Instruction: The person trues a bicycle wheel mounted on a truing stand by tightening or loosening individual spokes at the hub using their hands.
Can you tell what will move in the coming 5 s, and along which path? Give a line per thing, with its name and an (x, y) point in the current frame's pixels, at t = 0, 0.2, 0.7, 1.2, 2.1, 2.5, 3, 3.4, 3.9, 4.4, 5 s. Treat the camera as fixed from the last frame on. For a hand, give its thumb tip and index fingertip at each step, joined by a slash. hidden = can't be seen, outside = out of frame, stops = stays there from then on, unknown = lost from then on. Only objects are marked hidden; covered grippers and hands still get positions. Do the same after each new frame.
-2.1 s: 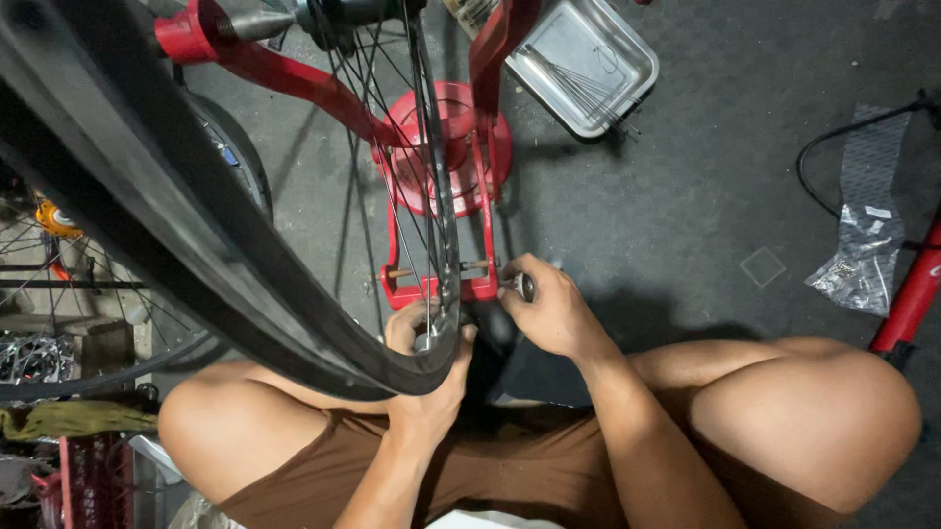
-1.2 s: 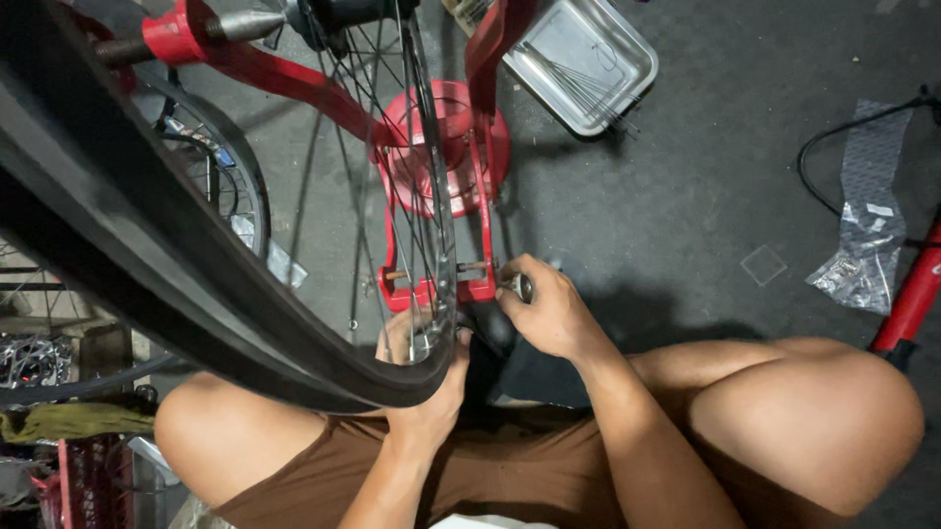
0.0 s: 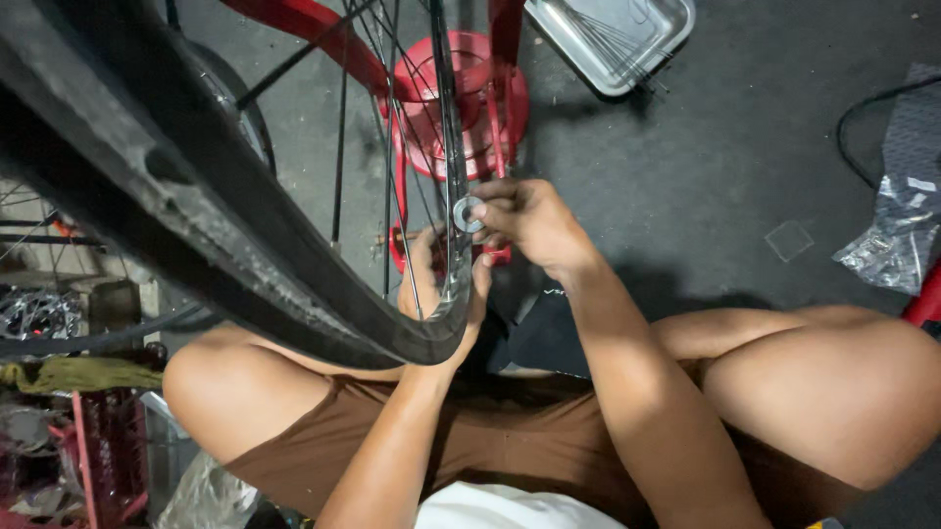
black spoked bicycle wheel: (257, 250) (256, 259) (243, 280) (240, 281) (241, 273) (229, 287) (221, 295) (218, 296) (263, 239) (292, 221) (251, 243)
round silver spoke wrench: (468, 215) (466, 218) (463, 219) (465, 221) (463, 218) (455, 217) (448, 225) (444, 224) (451, 221) (458, 216) (465, 185)
left hand: (487, 261)/(436, 226) (485, 261)/(437, 226) (483, 261)/(435, 223) (483, 261)/(439, 225) (485, 261)/(447, 229) (482, 262)/(441, 232) (474, 265)/(422, 222) (470, 263)/(422, 223) (471, 257)/(414, 222) (477, 254)/(444, 220) (491, 276)/(424, 230)
right hand: (479, 209)/(473, 197) (477, 215)/(470, 201) (470, 218)/(466, 201) (491, 220)/(460, 199) (466, 232)/(449, 190) (464, 230)/(448, 204) (453, 229)/(445, 211) (458, 229)/(451, 224) (460, 240)/(464, 216) (453, 238)/(461, 226) (460, 208)/(455, 177)

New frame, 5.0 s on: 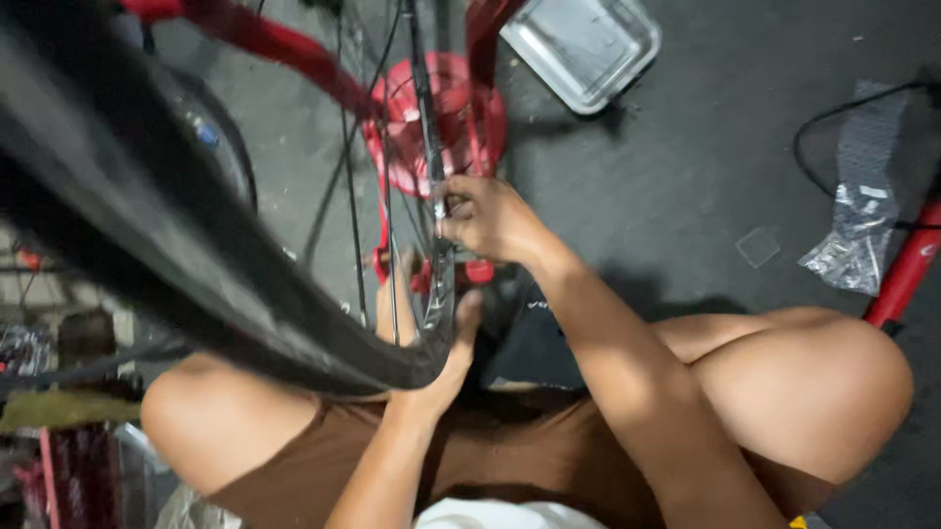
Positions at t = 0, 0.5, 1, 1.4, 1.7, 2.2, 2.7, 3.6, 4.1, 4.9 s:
black spoked bicycle wheel: (235, 272) (254, 252) (265, 249) (268, 239) (283, 231) (285, 229) (267, 254) (284, 235) (279, 244) (259, 257)
round silver spoke wrench: (445, 209) (443, 234) (431, 245) (432, 246) (435, 247) (436, 249) (430, 247) (438, 246) stops
left hand: (473, 297)/(407, 254) (466, 273)/(424, 248) (462, 279)/(415, 243) (465, 278)/(426, 249) (473, 285)/(432, 251) (471, 289)/(421, 247) (466, 288)/(431, 253) (465, 288)/(428, 245) (461, 284)/(432, 256) (460, 281)/(431, 248)
right hand: (441, 231)/(436, 201) (446, 251)/(447, 225) (439, 249)/(443, 242) (437, 242)/(438, 233) (443, 250)/(426, 234) (445, 255)/(422, 251) (447, 248)/(429, 238) (441, 246)/(428, 236) (447, 231)/(435, 222) (431, 255)/(437, 239)

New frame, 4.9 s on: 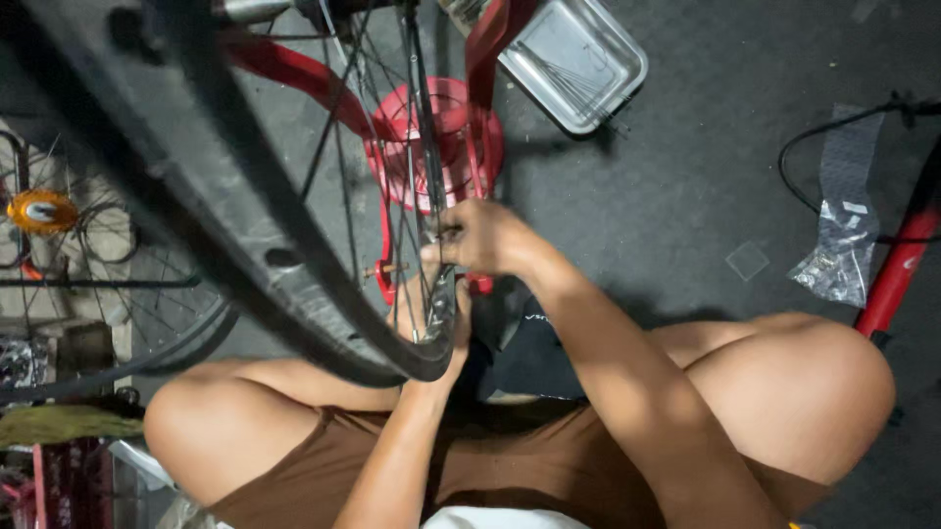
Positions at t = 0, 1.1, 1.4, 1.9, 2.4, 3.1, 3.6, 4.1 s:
black spoked bicycle wheel: (268, 257) (263, 260) (275, 260) (259, 272) (282, 257) (291, 251) (278, 252) (270, 265)
round silver spoke wrench: (438, 241) (430, 242) (435, 241) (459, 211) (443, 239) (436, 237) (444, 235) (438, 242)
left hand: (462, 281)/(433, 248) (460, 282)/(429, 245) (462, 283)/(429, 251) (472, 291)/(426, 258) (464, 282)/(418, 247) (467, 278)/(445, 248) (467, 281)/(407, 252) (465, 276)/(435, 245)
right hand: (433, 256)/(439, 241) (432, 246)/(428, 245) (450, 238)/(444, 234) (453, 233)/(452, 202) (437, 260)/(444, 231) (445, 253)/(438, 243) (448, 258)/(446, 229) (448, 258)/(443, 235)

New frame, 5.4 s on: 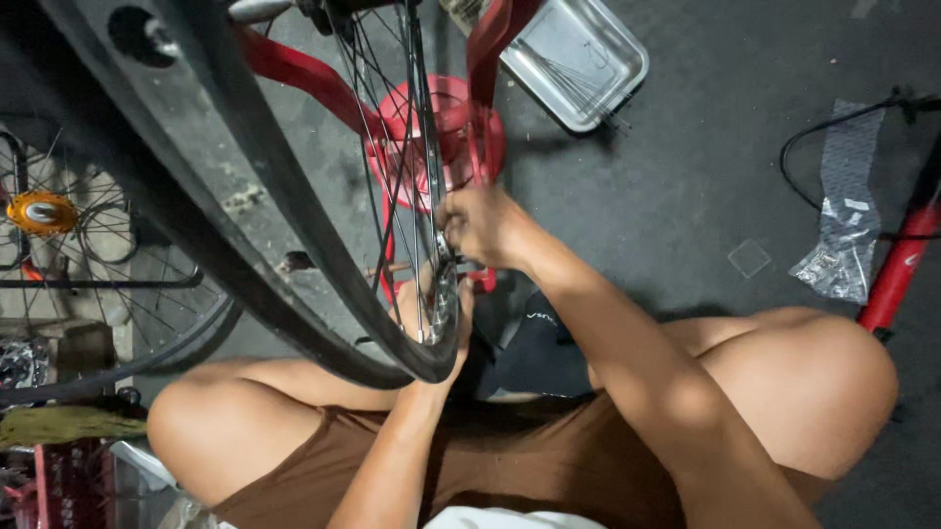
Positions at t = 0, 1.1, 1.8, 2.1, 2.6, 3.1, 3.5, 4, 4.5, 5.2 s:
black spoked bicycle wheel: (282, 257) (274, 264) (280, 250) (269, 255) (250, 258) (239, 268) (241, 266) (263, 251) (259, 253) (245, 257)
round silver spoke wrench: (443, 241) (438, 248) (451, 238) (443, 231) (430, 237) (436, 237) (454, 217) (440, 244) (438, 252) (432, 245)
left hand: (466, 283)/(438, 255) (466, 285)/(441, 258) (467, 278)/(436, 243) (466, 279)/(415, 240) (464, 287)/(407, 237) (463, 299)/(440, 274) (460, 288)/(427, 256) (462, 282)/(418, 254) (460, 286)/(418, 250) (462, 288)/(431, 259)
right hand: (458, 227)/(448, 229) (449, 250)/(437, 240) (450, 252)/(445, 227) (429, 248)/(449, 225) (439, 248)/(420, 232) (437, 233)/(437, 235) (448, 227)/(462, 221) (442, 261)/(436, 230) (432, 268)/(437, 236) (440, 262)/(438, 256)

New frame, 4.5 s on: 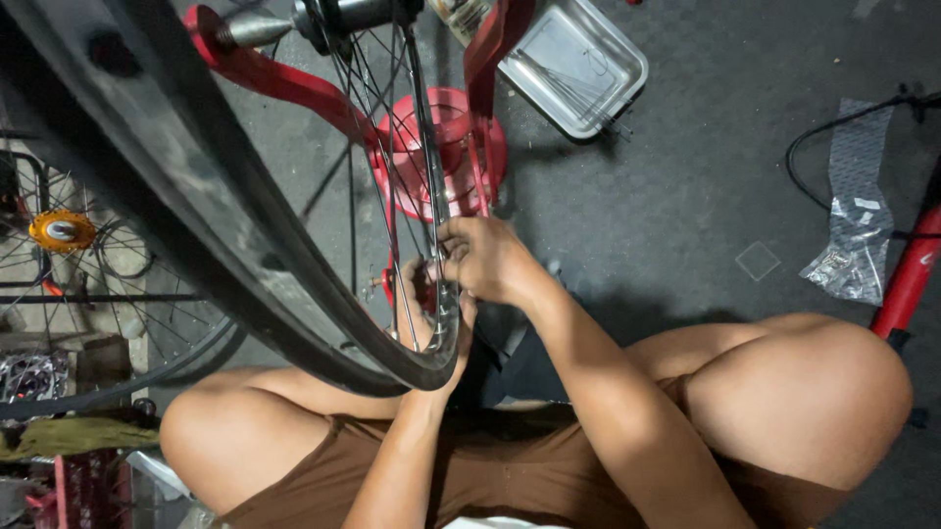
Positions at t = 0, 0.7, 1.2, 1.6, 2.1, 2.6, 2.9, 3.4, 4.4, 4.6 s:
black spoked bicycle wheel: (265, 264) (251, 269) (241, 277) (273, 260) (261, 270) (242, 280) (252, 271) (239, 290) (234, 306) (253, 285)
round silver spoke wrench: (443, 256) (437, 249) (439, 252) (446, 246) (438, 243) (439, 247) (435, 253) (433, 230) (443, 243) (443, 242)
left hand: (466, 290)/(422, 255) (467, 292)/(435, 263) (461, 291)/(422, 272) (469, 293)/(440, 260) (464, 289)/(416, 255) (471, 289)/(387, 250) (458, 293)/(406, 257) (472, 311)/(429, 281) (461, 288)/(422, 257) (463, 289)/(426, 261)
right hand: (438, 272)/(441, 240) (445, 266)/(443, 260) (444, 271)/(441, 241) (452, 257)/(441, 235) (452, 249)/(439, 237) (436, 266)/(433, 234) (449, 258)/(436, 236) (439, 228)/(423, 231) (442, 266)/(443, 236) (447, 259)/(440, 233)

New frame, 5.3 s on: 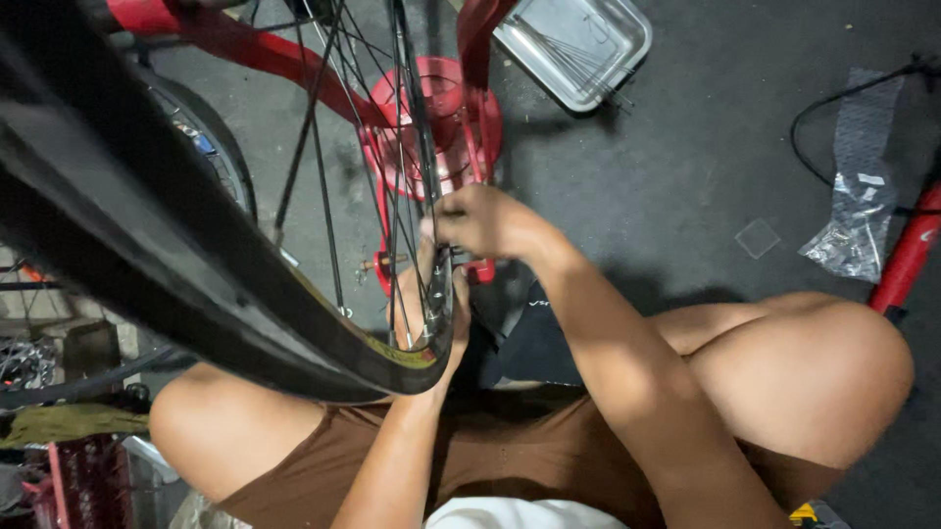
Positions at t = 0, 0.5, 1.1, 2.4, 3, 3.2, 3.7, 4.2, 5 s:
black spoked bicycle wheel: (228, 287) (273, 252) (252, 259) (264, 248) (251, 259) (248, 261) (255, 259) (259, 251) (270, 250)
left hand: (461, 274)/(422, 244) (467, 270)/(428, 247) (464, 272)/(426, 238) (463, 278)/(430, 245) (455, 275)/(417, 242) (463, 279)/(403, 239) (464, 273)/(396, 237) (461, 270)/(422, 233) (465, 275)/(422, 238)
right hand: (433, 236)/(432, 224) (446, 234)/(430, 220) (427, 237)/(422, 226) (444, 220)/(433, 217) (440, 235)/(427, 219) (438, 239)/(428, 234) (436, 249)/(439, 222) (430, 234)/(431, 229) (447, 233)/(423, 219)

